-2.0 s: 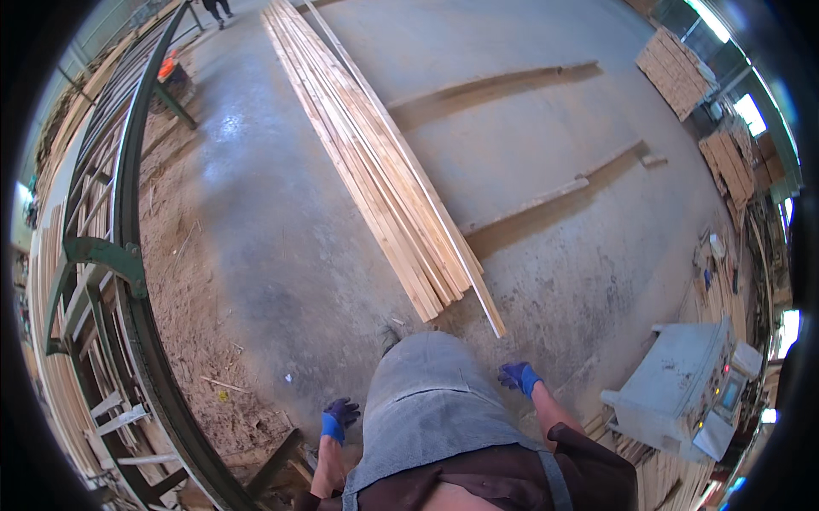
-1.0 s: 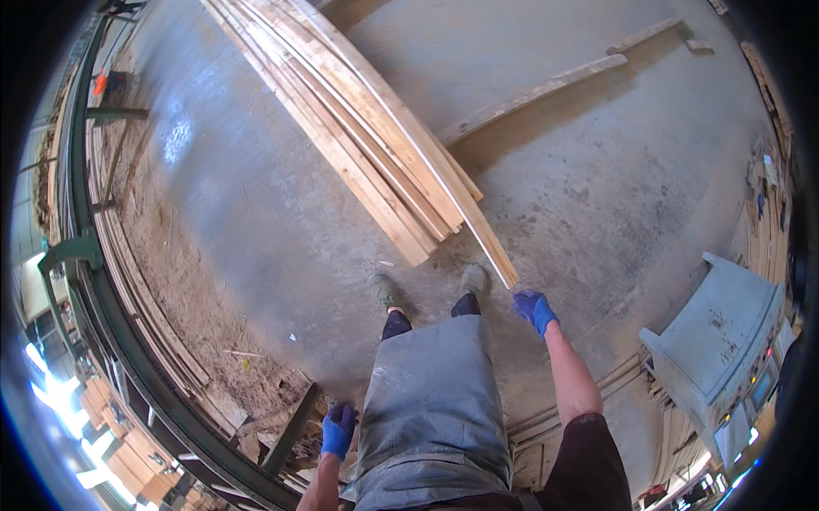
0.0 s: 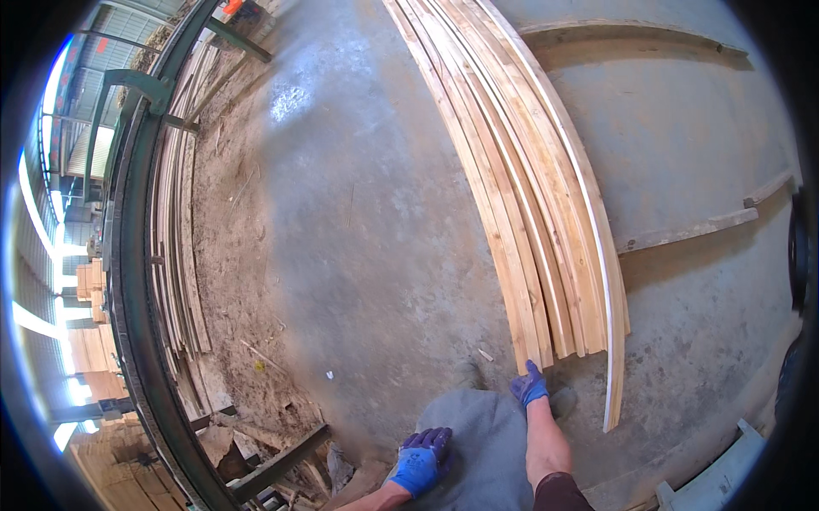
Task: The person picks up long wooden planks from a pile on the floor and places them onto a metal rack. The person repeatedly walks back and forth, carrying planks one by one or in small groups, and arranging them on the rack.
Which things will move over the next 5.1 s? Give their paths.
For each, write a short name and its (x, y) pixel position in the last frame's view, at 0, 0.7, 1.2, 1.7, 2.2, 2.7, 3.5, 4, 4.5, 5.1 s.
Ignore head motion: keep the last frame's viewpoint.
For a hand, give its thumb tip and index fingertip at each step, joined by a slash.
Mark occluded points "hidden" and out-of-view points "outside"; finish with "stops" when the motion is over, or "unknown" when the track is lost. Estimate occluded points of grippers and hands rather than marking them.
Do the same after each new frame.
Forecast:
narrow wooden plank: (473, 179) (465, 182) (453, 151) (321, 183) (202, 290) (266, 212) (240, 101) (183, 94) (130, 94) (123, 180)
left hand: (452, 452)/(449, 431) (449, 456)/(446, 434) (455, 464)/(449, 444) (390, 503)/(414, 501) outside outside outside outside outside outside
right hand: (528, 361)/(519, 372) (533, 366)/(517, 372) (534, 383)/(520, 384) outside (327, 428)/(347, 420) (258, 297)/(283, 309) (309, 279)/(313, 290) (243, 306)/(249, 316) (186, 327)/(195, 331) (181, 377)/(189, 381)

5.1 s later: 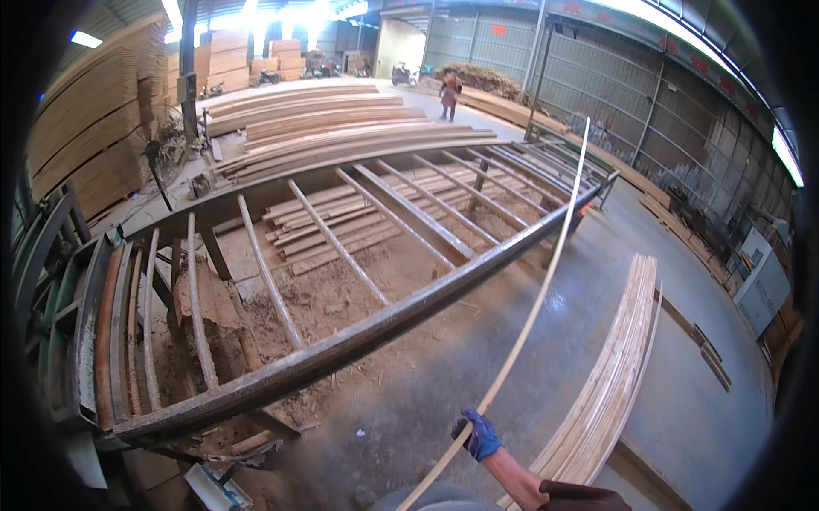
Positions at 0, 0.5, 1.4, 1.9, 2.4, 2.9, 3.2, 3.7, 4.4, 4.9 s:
narrow wooden plank: (543, 294) (485, 315) (391, 294) (360, 273) (411, 295) (468, 283) (483, 259) (464, 244) (417, 155) (413, 173)
right hand: (467, 409)/(465, 415) (424, 417)/(421, 426) (346, 371)/(345, 380) (328, 380)/(331, 387) (349, 435)/(345, 443) (394, 389)/(384, 392) (420, 344)/(410, 346) (423, 369)/(414, 375) (439, 376)/(435, 380) (357, 283)/(353, 293)

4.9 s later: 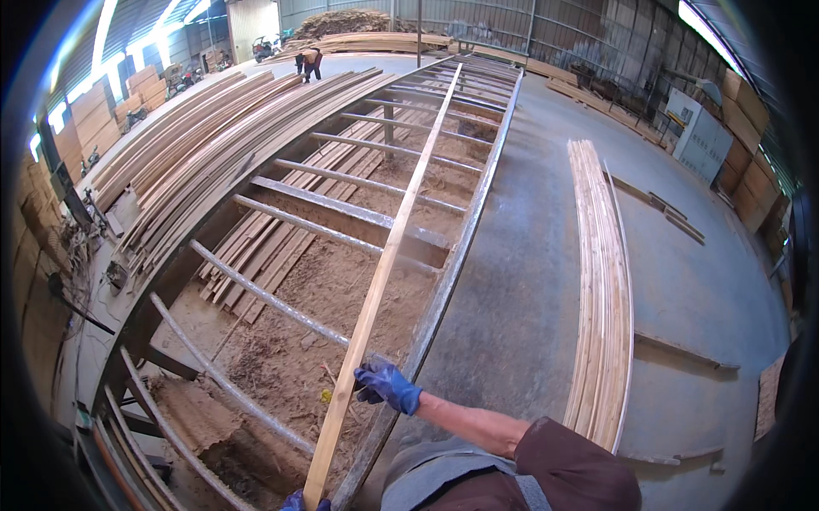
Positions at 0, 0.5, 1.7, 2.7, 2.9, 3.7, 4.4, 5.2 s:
narrow wooden plank: (393, 243) (366, 216) (345, 168) stops
wide wooden plank: (630, 287) (630, 287) (630, 287) (606, 420) (602, 422) (677, 379) (581, 336) (602, 273)
left hand: (325, 506)/(305, 499) (287, 399)/(271, 396) (437, 445)/(440, 439) outside outside outside outside (463, 460)/(452, 462)
right hand: (356, 369)/(355, 376) (416, 377)/(409, 378) outside outside outside (646, 453)/(633, 454) (576, 350)/(562, 360) (583, 310)/(575, 314)

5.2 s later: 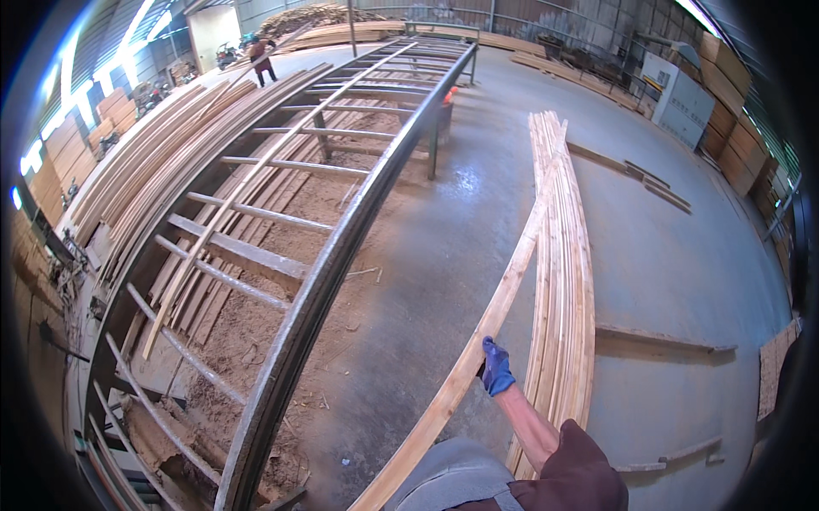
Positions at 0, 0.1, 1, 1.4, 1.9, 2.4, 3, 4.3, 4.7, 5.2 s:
wide wooden plank: (503, 296) (491, 297) (295, 265) (292, 221) (223, 246) (199, 261) (209, 223) (344, 167) stops
left hand: (304, 502)/(307, 499) (299, 504)/(303, 501) outside (226, 504)/(235, 504) (177, 393)/(189, 394) (162, 367)/(163, 373) (152, 377)/(152, 372) (163, 374)/(158, 369) (189, 384)/(178, 374) (268, 380)/(271, 364)
right hand: (485, 339)/(478, 342) (474, 341)/(467, 344) (284, 305)/(291, 310) (281, 261)/(286, 277) (281, 311)/(281, 309) (294, 307)/(294, 306) (277, 313)/(277, 309) (294, 312)/(295, 309) (291, 316)/(288, 315) (444, 463)/(440, 465)

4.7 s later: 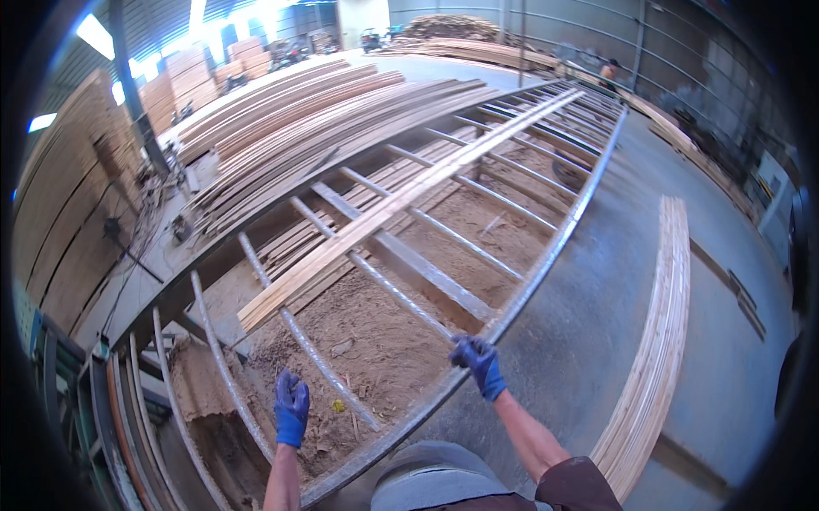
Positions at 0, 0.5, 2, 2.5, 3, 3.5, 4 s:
left hand: (302, 387)/(288, 372) (438, 410)/(444, 394) outside outside outside outside outside
right hand: (464, 347)/(457, 344) (519, 500)/(514, 502) outside outside outside outside outside

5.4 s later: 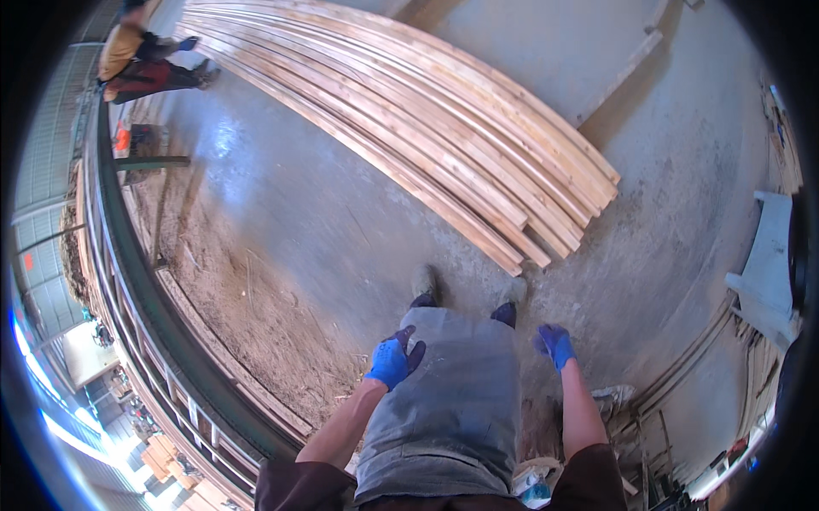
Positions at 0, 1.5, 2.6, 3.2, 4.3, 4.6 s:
pair of wooden planks: (377, 170) (367, 172) (375, 173) (263, 214) (168, 325) (160, 302)
left hand: (422, 347)/(413, 330) (424, 309)/(421, 293) (411, 315)/(409, 299) (426, 304)/(432, 294) (372, 497)/(382, 489) (321, 465)/(322, 463)
right hand: (540, 326)/(538, 330) (496, 284)/(507, 271) (492, 288)/(502, 274) (481, 372)/(487, 347) (262, 316)/(270, 334) (247, 328)/(259, 336)

